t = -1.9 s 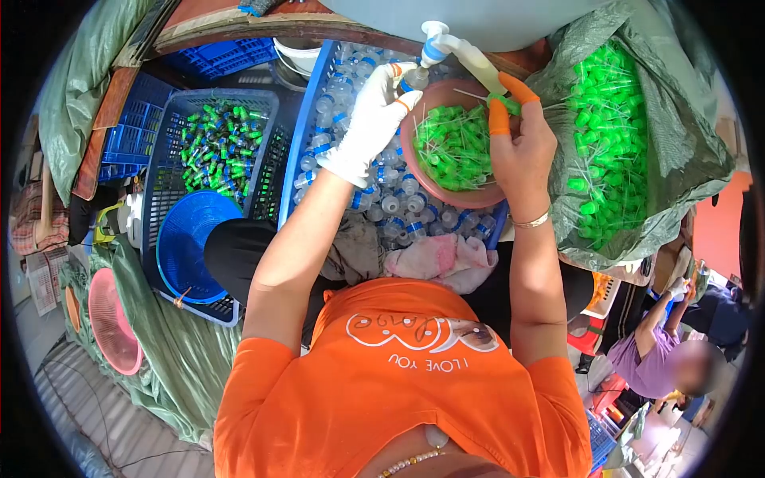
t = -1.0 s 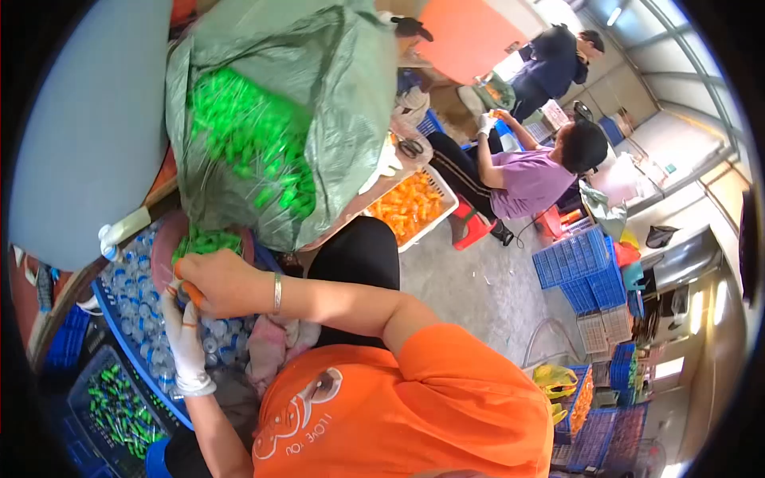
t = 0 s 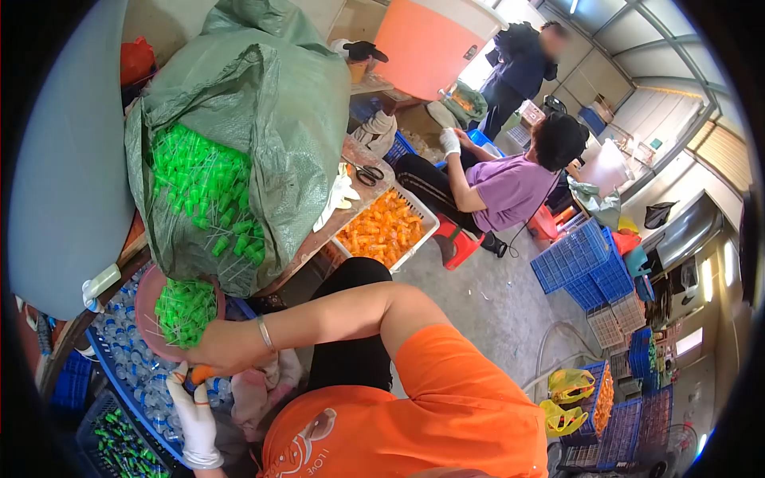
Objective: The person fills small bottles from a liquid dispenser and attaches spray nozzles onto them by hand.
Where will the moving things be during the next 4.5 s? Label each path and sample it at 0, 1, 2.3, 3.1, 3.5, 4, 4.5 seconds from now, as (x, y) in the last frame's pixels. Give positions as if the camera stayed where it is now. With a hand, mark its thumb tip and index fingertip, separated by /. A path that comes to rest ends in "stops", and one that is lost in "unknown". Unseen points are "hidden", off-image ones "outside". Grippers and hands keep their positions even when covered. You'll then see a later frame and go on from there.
left hand: (198, 387)/(187, 368) (202, 384)/(190, 366) (197, 384)/(186, 362) (105, 421)/(95, 416) (119, 439)/(111, 437) (136, 441)/(133, 434) (138, 437)/(136, 430)
right hand: (204, 382)/(202, 364) (202, 369)/(211, 368) (199, 382)/(202, 361) (228, 367)/(227, 355) stops

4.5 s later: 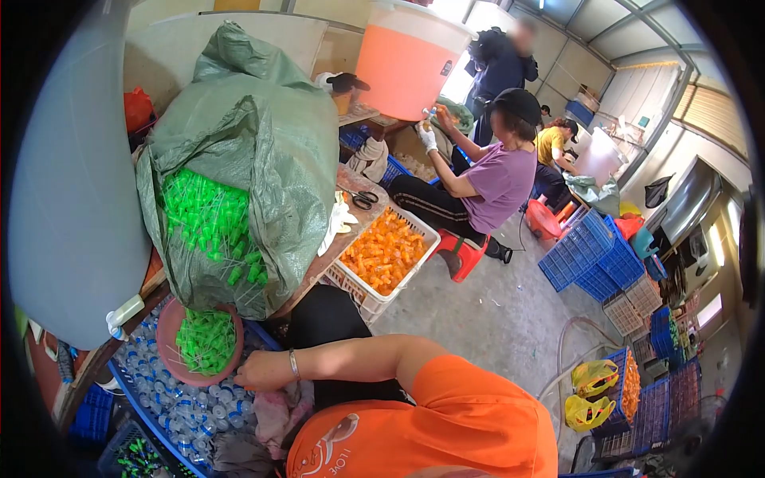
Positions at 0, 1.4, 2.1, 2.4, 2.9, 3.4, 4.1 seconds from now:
right hand: (251, 388)/(249, 381) (252, 391)/(249, 383) (253, 389)/(250, 382) (253, 389)/(250, 381) (253, 389)/(251, 381) (255, 389)/(252, 381) (635, 197)/(615, 165)

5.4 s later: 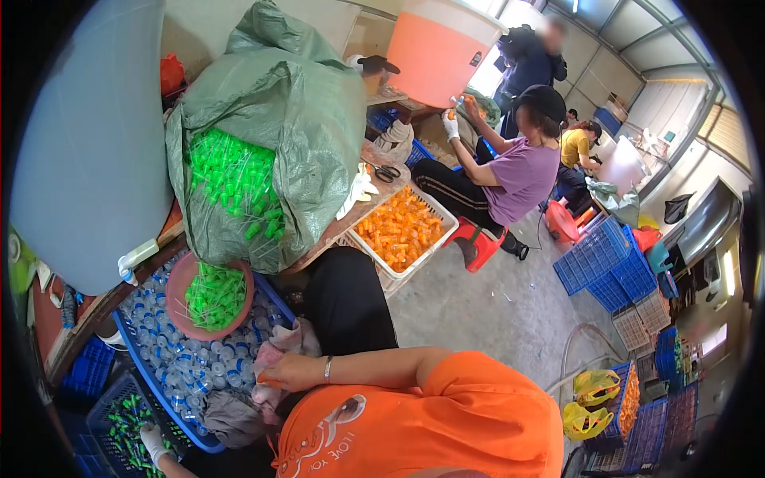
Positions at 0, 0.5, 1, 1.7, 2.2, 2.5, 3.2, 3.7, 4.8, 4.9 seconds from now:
small clear bottle with blue label: hidden hidden hidden (160, 318) (146, 296) (146, 296) (148, 296) (179, 314) (143, 374) hidden
green spray nozzle with tube: hidden hidden hidden (194, 276) (162, 255) (164, 256) (163, 255) (177, 299) (144, 361) (108, 390)
left hand: (154, 422)/(153, 423) (138, 406)/(130, 396) (154, 375)/(146, 363) (161, 328)/(149, 313) (152, 299)/(141, 288) (153, 300)/(143, 289) (156, 303)/(144, 292) (189, 318)/(178, 305) (159, 374)/(146, 366) (141, 381)/(127, 376)
right hand: (270, 386)/(260, 380) (255, 369)/(242, 365) (212, 284)/(209, 279) (191, 285)/(190, 273) (162, 263)/(153, 251) (163, 262)/(158, 251) (163, 263)/(152, 248) (180, 304)/(175, 296) (201, 316)/(201, 310) (209, 291)/(203, 282)

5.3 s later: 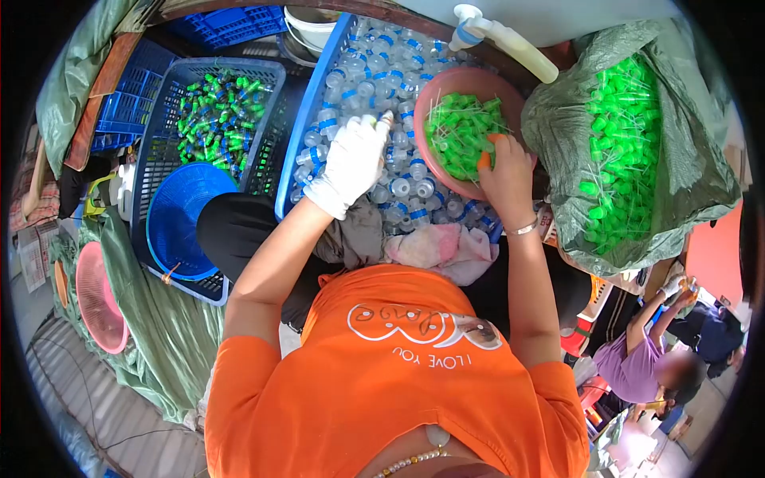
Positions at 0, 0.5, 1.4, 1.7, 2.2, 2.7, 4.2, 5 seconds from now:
small clear bottle with blue label: hidden (427, 63) (436, 64) (437, 64) (431, 77) (460, 134) hidden hidden
green spray nozzle with tube: hidden (529, 115) (539, 94) (539, 93) (541, 108) (487, 130) hidden hidden
left hand: (379, 145)/(385, 117) (411, 75)/(415, 60) (439, 79)/(441, 52) (437, 79)/(442, 52) (435, 93)/(442, 64) (465, 146)/(472, 117) (301, 112)/(295, 89) (417, 87)/(421, 61)
right hand: (490, 155)/(492, 136) (515, 115)/(523, 96) (533, 96)/(534, 70) (534, 95)/(533, 71) (527, 108)/(543, 79) (478, 129)/(484, 124) (472, 142)/(475, 130) (505, 120)/(517, 108)

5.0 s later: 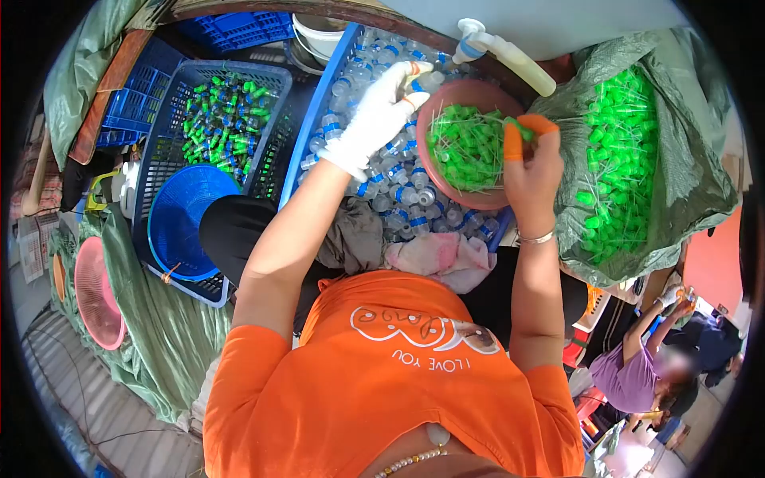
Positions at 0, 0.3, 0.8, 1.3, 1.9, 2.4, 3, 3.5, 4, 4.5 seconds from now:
small clear bottle with blue label: (424, 82) (437, 75) (438, 76) (436, 76) (456, 147) (455, 161) (444, 200) (415, 200) hidden hidden
green spray nozzle with tube: (521, 129) (535, 106) (530, 105) (539, 108) (487, 143) (481, 160) (460, 201) hidden hidden hidden
left hand: (421, 97)/(425, 72) (441, 88)/(444, 63) (442, 89)/(445, 67) (441, 91)/(442, 68) (458, 159)/(463, 130) (451, 176)/(456, 149) (443, 212)/(454, 182) (413, 204)/(416, 178) (369, 146)/(375, 131) (429, 85)/(435, 65)
right hand: (505, 131)/(516, 120) (524, 109)/(536, 83) (522, 109)/(529, 85) (523, 110)/(535, 85) (476, 142)/(478, 136) (471, 155)/(468, 152) (456, 194)/(455, 199) (430, 198)/(433, 193) (460, 139)/(468, 128) (509, 126)/(514, 108)

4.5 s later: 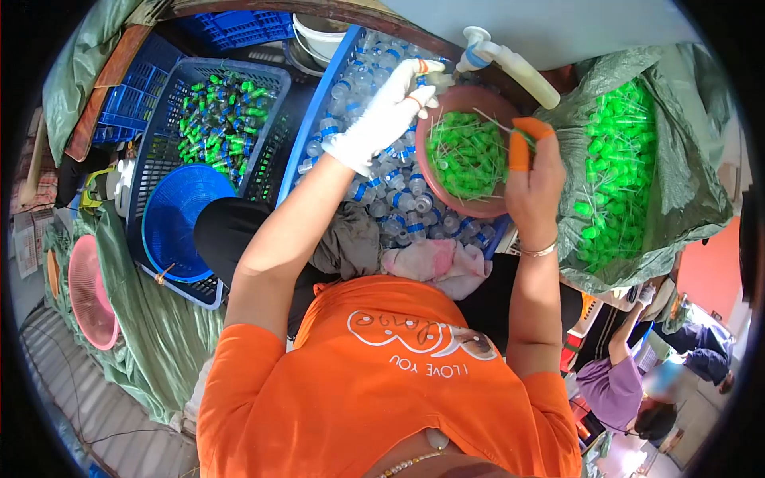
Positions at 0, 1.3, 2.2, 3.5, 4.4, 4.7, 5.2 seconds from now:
small clear bottle with blue label: (434, 82) (442, 81) (431, 99) (441, 85) (460, 166) (450, 167) (457, 216)
green spray nozzle with tube: (525, 137) (546, 121) (543, 141) (552, 131) (480, 156) (477, 173) hidden
left hand: (432, 92)/(439, 72) (444, 96)/(449, 74) (437, 116)/(442, 94) (445, 102)/(448, 79) (448, 175)/(463, 150) (442, 182)/(456, 155) (457, 227)/(474, 201)
right hand: (511, 137)/(518, 119) (538, 121)/(543, 96) (523, 132)/(533, 122) (535, 120)/(552, 99) (469, 159)/(474, 154) (472, 173)/(477, 167) (473, 233)/(486, 215)

